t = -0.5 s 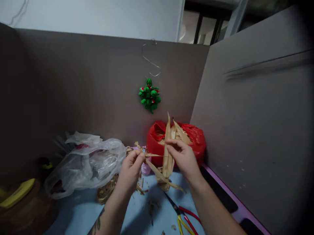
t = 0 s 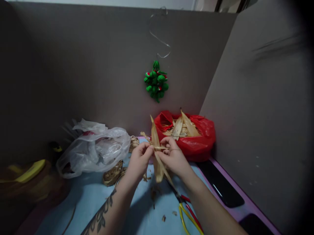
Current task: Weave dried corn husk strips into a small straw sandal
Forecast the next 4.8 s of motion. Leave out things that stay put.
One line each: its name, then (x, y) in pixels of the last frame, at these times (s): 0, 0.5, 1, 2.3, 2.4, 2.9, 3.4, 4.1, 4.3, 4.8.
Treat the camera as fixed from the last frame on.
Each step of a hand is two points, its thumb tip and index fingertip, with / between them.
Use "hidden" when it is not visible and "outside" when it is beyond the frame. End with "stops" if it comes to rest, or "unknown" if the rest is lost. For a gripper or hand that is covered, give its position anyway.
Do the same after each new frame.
braided corn husk cord: (152, 148) (150, 145) (152, 146) (124, 136) (120, 134) (125, 136) (122, 138) stops
wide dried corn husk: (157, 150) (156, 149) (157, 148) (188, 135) (201, 133) (193, 121) stops
left hand: (154, 146)/(152, 152) (153, 145)/(150, 152) (155, 147)/(153, 153) (126, 135)/(125, 140) (122, 134)/(121, 139) (126, 135)/(127, 140) (121, 135)/(121, 140) (125, 135)/(126, 141) (123, 135)/(123, 141) (123, 137)/(126, 141)
right hand: (156, 152)/(161, 143) (163, 149)/(167, 139) (157, 151)/(160, 142) (189, 135)/(195, 132) (200, 132)/(208, 129) (182, 118)/(189, 114) (160, 149)/(158, 148) (195, 227)/(199, 219) (192, 222)/(198, 218) (174, 221)/(174, 206)

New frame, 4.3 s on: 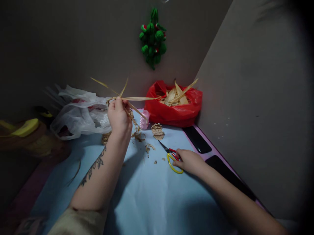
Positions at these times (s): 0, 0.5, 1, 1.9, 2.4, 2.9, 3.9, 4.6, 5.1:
braided corn husk cord: (120, 100) (119, 99) (120, 97) (121, 96) (124, 102) (128, 102) (146, 108) (146, 108) (149, 109)
red and yellow scissors: (171, 154) (168, 143) (147, 139) (148, 140) (171, 149) (170, 152) stops
left hand: (118, 96)/(119, 101) (119, 97)/(122, 101) (122, 96)/(126, 101) (122, 94)/(123, 99) (126, 101)/(127, 102) (132, 102)/(129, 104) (151, 109)/(148, 115) stops
right hand: (175, 162)/(179, 160) (165, 154)/(164, 148) (162, 130)/(142, 149) (151, 132)/(146, 149) (177, 153)/(176, 151) (145, 122)/(137, 115) (173, 100)/(173, 98) (156, 107)/(151, 106) (154, 110)/(153, 111)

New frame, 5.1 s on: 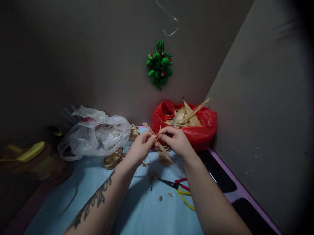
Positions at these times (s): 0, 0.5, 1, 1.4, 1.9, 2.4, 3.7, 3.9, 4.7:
braided corn husk cord: (154, 134) (155, 136) (153, 135) (152, 132) (145, 131) (150, 129) (150, 132) (150, 131) (155, 128)
left hand: (158, 136)/(155, 140) (161, 138)/(156, 142) (159, 137)/(155, 142) (155, 133)/(153, 139) (151, 133)/(147, 139) (153, 134)/(152, 139) (152, 137)/(151, 141) (151, 137)/(151, 140) (156, 146)/(160, 138)
right hand: (160, 136)/(158, 136) (161, 136)/(157, 139) (158, 136)/(156, 137) (156, 135)/(155, 134) (148, 143)/(145, 145) (153, 138)/(153, 134) (154, 137)/(154, 140) (155, 136)/(155, 140) (158, 133)/(160, 135)

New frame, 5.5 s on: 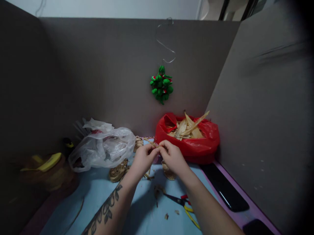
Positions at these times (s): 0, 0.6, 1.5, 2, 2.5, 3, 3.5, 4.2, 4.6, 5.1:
braided corn husk cord: (156, 144) (156, 143) (157, 147) (156, 146) (156, 142) (153, 141) (153, 140) (156, 141) (156, 141) (161, 139)
left hand: (159, 149)/(158, 156) (159, 146)/(156, 153) (159, 144)/(159, 151) (161, 151)/(159, 152) (160, 145)/(157, 151) (153, 145)/(152, 149) (154, 143)/(152, 148) (155, 148)/(157, 150) (156, 149)/(159, 149) (158, 153)/(166, 149)
right hand: (160, 147)/(159, 150) (160, 146)/(161, 149) (159, 145)/(160, 149) (160, 146)/(160, 149) (159, 145)/(159, 148) (155, 149)/(152, 150) (155, 149)/(155, 146) (158, 147)/(158, 150) (160, 147)/(159, 150) (162, 143)/(164, 147)

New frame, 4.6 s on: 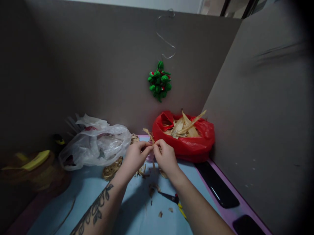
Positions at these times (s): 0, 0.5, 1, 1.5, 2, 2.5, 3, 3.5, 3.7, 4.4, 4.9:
left hand: (152, 148)/(155, 148) (154, 152)/(162, 149) (154, 150)/(152, 153) (150, 145)/(149, 150) (149, 143)/(147, 147) (152, 147)/(151, 152) (155, 150)/(158, 151) (154, 148)/(156, 147) (153, 149)/(152, 152) (149, 146)/(149, 150) (148, 143)/(147, 147)
right hand: (156, 146)/(155, 150) (158, 142)/(160, 146) (153, 146)/(155, 149) (153, 147)/(153, 150) (153, 147)/(150, 145) (154, 147)/(156, 150) (156, 144)/(157, 148) (153, 146)/(156, 148) (153, 147)/(154, 150) (153, 149)/(153, 151) (151, 147)/(150, 144)

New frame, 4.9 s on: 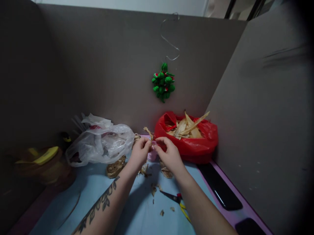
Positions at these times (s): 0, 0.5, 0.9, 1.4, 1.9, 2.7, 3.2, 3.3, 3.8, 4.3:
braided corn husk cord: (151, 136) (155, 138) (158, 136) (160, 138) (155, 140) (151, 136) (155, 137) (156, 138) (157, 137) (160, 136)
left hand: (151, 142)/(150, 146) (154, 146)/(155, 149) (156, 146)/(159, 149) (156, 147)/(160, 144) (157, 146)/(156, 151) (151, 142)/(149, 147) (155, 142)/(155, 148) (156, 144)/(156, 149) (155, 144)/(158, 144) (161, 152)/(164, 146)
right hand: (154, 146)/(153, 143) (157, 146)/(158, 148) (160, 144)/(159, 147) (159, 143)/(162, 146) (159, 145)/(157, 147) (152, 151)/(146, 150) (157, 145)/(155, 140) (156, 146)/(156, 145) (160, 144)/(160, 147) (163, 141)/(162, 144)

